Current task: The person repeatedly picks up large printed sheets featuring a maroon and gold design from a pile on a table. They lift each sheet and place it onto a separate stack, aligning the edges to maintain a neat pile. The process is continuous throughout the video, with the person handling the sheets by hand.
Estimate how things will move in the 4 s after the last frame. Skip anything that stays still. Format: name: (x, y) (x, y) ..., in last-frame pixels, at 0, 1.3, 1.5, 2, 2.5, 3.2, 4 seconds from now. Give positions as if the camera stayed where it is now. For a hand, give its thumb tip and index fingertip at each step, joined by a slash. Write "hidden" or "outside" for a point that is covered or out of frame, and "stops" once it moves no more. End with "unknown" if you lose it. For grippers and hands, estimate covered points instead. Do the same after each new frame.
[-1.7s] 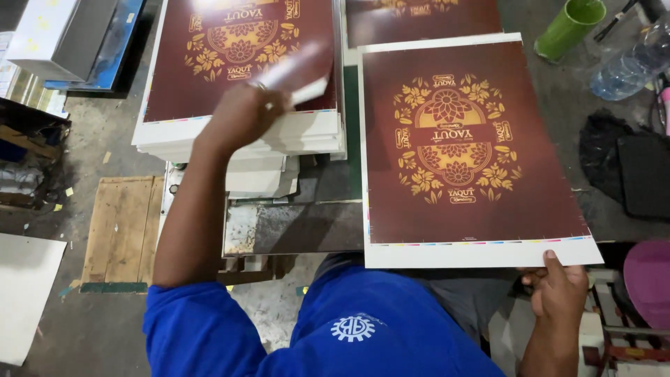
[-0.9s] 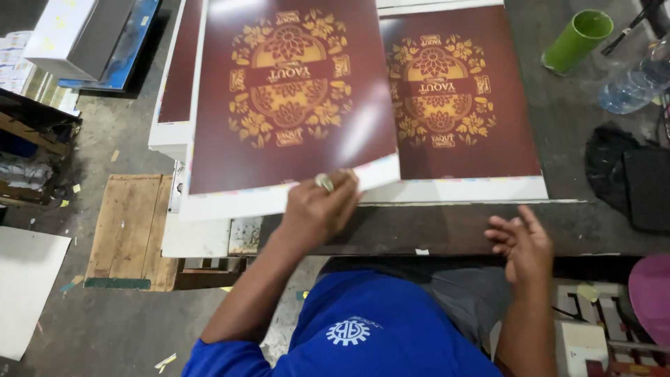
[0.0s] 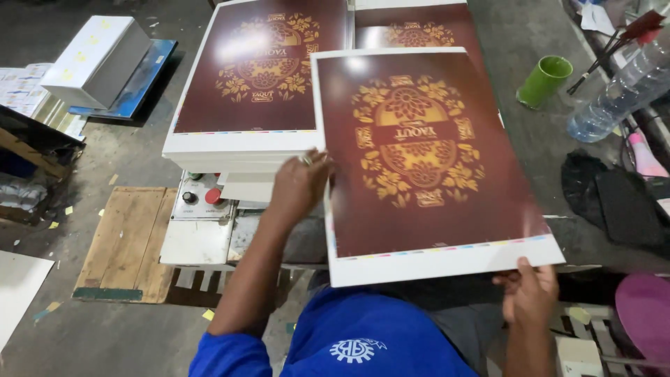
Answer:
maroon and gold printed sheet: (415, 133) (402, 82) (385, 45) (385, 45) (385, 45) hidden hidden
maroon and gold printed sheet: (267, 53) (249, 28) (241, 24) (301, 43) (389, 81) (405, 88) outside
maroon and gold printed sheet: hidden hidden hidden (202, 17) (202, 17) outside outside
left hand: (330, 172)/(331, 162) (286, 110)/(286, 108) (300, 112)/(297, 102) (378, 147)/(363, 139) (280, 133)/(261, 97) (252, 71)/(254, 68) (369, 136)/(364, 133)
right hand: (523, 258)/(525, 248) (511, 202)/(517, 194) (468, 198)/(471, 190) (398, 176)/(391, 168) (472, 191)/(475, 179) (475, 198)/(479, 188) (386, 159)/(380, 154)

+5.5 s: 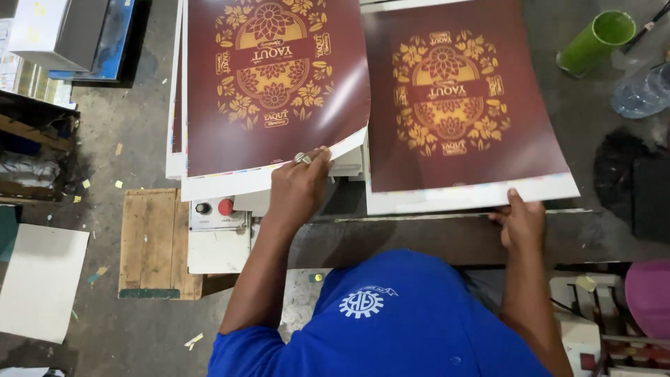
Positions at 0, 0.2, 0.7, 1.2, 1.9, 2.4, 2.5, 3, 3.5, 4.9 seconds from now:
maroon and gold printed sheet: (448, 91) (396, 26) (396, 26) (396, 26) hidden hidden hidden hidden hidden hidden
maroon and gold printed sheet: (272, 54) (276, 61) (301, 104) (430, 123) (447, 122) (439, 69) (439, 69) (439, 69) (439, 69) hidden
maroon and gold printed sheet: hidden hidden (180, 69) (180, 69) (280, 61) (290, 73) (303, 86) (370, 100) (455, 120) (418, 35)
maroon and gold printed sheet: hidden hidden hidden hidden hidden (188, 62) (188, 62) (188, 62) (188, 62) (310, 100)
left hand: (327, 164)/(326, 154) (336, 174)/(335, 160) (409, 216)/(400, 204) (328, 179)/(319, 140) (327, 163)/(326, 152) (360, 188)/(357, 180) (388, 206)/(380, 198) (380, 177)/(365, 164) (328, 169)/(316, 139) (436, 221)/(425, 211)
right hand: (512, 190)/(512, 184) (504, 187)/(501, 181) (445, 194)/(441, 182) (537, 229)/(542, 216) (538, 229)/(540, 222) (508, 198)/(511, 189) (471, 204)/(472, 191) (479, 204)/(480, 196) (545, 231)/(552, 221) (445, 215)/(431, 203)

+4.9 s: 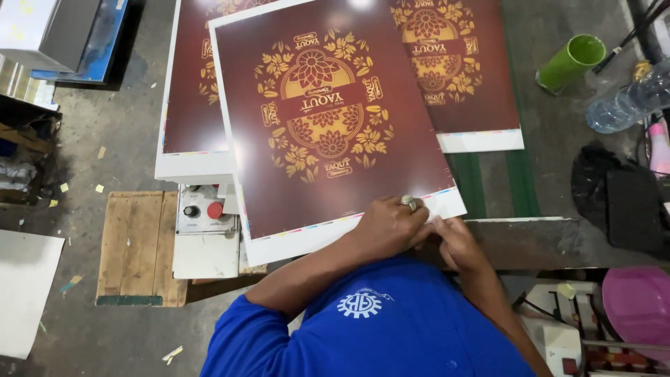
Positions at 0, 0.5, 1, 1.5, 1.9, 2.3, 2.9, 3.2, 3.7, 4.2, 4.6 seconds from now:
maroon and gold printed sheet: (321, 102) (395, 107) (439, 127) (438, 126) (426, 83) (415, 30) outside outside outside hidden hidden
maroon and gold printed sheet: (201, 63) (201, 63) (201, 63) (256, 47) (254, 45) (249, 29) (236, 1) outside (397, 28) (410, 23) outside
maroon and gold printed sheet: hidden hidden hidden hidden hidden hidden hidden (181, 47) (181, 47) (243, 31) (240, 22)
left hand: (431, 227)/(420, 217) (333, 168)/(322, 155) (318, 176)/(307, 147) (293, 136)/(291, 136) (294, 149)/(292, 143) (295, 152)/(293, 142) (291, 144)/(290, 128) (387, 154)/(382, 139) (319, 163)/(308, 145) (299, 159)/(298, 146) (281, 138)/(279, 127)
right hand: (436, 223)/(423, 211) (502, 220)/(502, 212) (534, 239)/(536, 231) (529, 237)/(529, 229) (514, 188)/(515, 181) (498, 146)/(497, 141) (476, 72)/(472, 77) (412, 165)/(398, 158) (507, 173)/(509, 165) (503, 150)/(505, 143) (489, 108)/(484, 111)

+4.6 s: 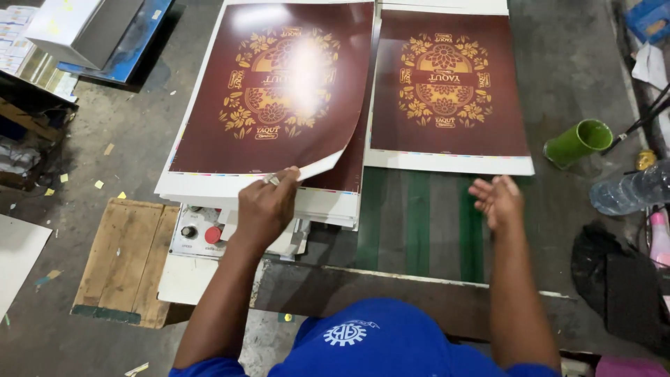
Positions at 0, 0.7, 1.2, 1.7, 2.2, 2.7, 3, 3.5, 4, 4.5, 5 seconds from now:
maroon and gold printed sheet: (281, 80) (387, 137) (464, 184) (451, 137) (442, 162) (442, 162) (442, 162) hidden hidden hidden hidden
maroon and gold printed sheet: hidden (272, 97) (272, 97) (283, 105) (319, 154) (378, 144) (439, 154) (448, 149) (441, 95) (441, 53) (441, 53)
maroon and gold printed sheet: hidden hidden hidden hidden (257, 120) (257, 120) (257, 120) (274, 99) (282, 62) (312, 91) (416, 130)
left hand: (295, 182)/(296, 171) (349, 217)/(343, 204) (317, 209)/(309, 192) (304, 192)/(304, 193) (389, 255)/(380, 254) (368, 241)/(370, 221) (319, 224)/(307, 183) (311, 198)/(306, 195) (307, 188)/(305, 183) (378, 223)/(376, 208) (351, 223)/(341, 192)
right hand: (498, 177)/(492, 178) (484, 242)/(485, 233) (534, 286)/(536, 277) (491, 209)/(491, 202) (399, 262)/(399, 237) (459, 262)/(455, 251) (507, 277)/(509, 264) (500, 260)/(501, 250) (482, 194)/(478, 191) (407, 235)/(396, 222) (500, 252)/(499, 245)

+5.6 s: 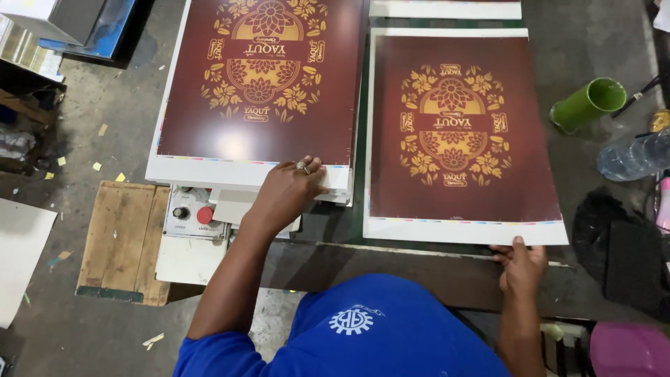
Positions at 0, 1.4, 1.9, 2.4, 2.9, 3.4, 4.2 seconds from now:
maroon and gold printed sheet: (452, 123) (450, 21) hidden hidden hidden hidden hidden
maroon and gold printed sheet: (265, 50) (285, 75) (415, 101) (457, 114) (447, 46) (447, 46) hidden
maroon and gold printed sheet: hidden (267, 61) (267, 61) (267, 61) (268, 56) (271, 57) (415, 72)
left hand: (324, 189)/(321, 169) (362, 195)/(361, 190) (353, 198)/(350, 189) (308, 191)/(298, 173) (289, 168)/(293, 162) (297, 162)/(298, 154) (371, 197)/(373, 175)
right hand: (518, 237)/(521, 229) (382, 225)/(387, 193) (467, 222)/(468, 214) (500, 218)/(498, 212) (480, 153)/(470, 155) outside (469, 197)/(472, 187)

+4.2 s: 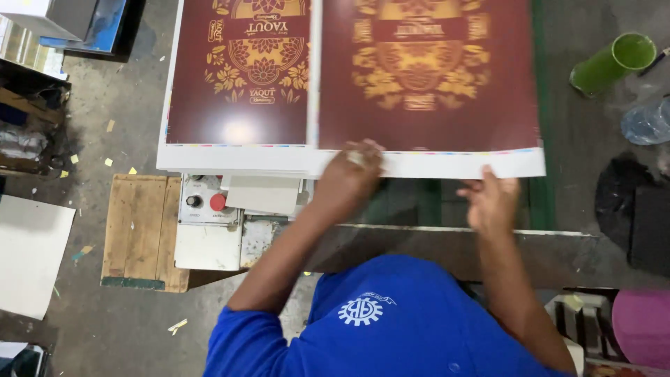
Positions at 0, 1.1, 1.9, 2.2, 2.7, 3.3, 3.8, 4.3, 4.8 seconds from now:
maroon and gold printed sheet: (421, 31) outside hidden hidden hidden hidden hidden hidden hidden
maroon and gold printed sheet: (264, 29) outside (462, 61) (477, 83) (459, 24) outside outside hidden hidden
maroon and gold printed sheet: hidden hidden (266, 2) (268, 3) (278, 9) (334, 43) (440, 82) (469, 100) (469, 41)
maroon and gold printed sheet: hidden hidden hidden hidden hidden outside outside (269, 28) (316, 70)
left hand: (378, 170)/(379, 147) (311, 116)/(316, 98) (306, 156)/(296, 108) (303, 147)/(300, 125) (291, 128)/(295, 118) (404, 180)/(404, 166) (318, 170)/(302, 128) (282, 143)/(287, 135) (296, 148)/(299, 141)
right hand: (484, 166)/(487, 156) (487, 114)/(485, 106) (544, 191)/(550, 181) (553, 201)/(560, 193) (525, 121)/(520, 119) (407, 178)/(395, 169) (516, 214)/(520, 200) (530, 214)/(538, 201) (515, 153)/(517, 141)

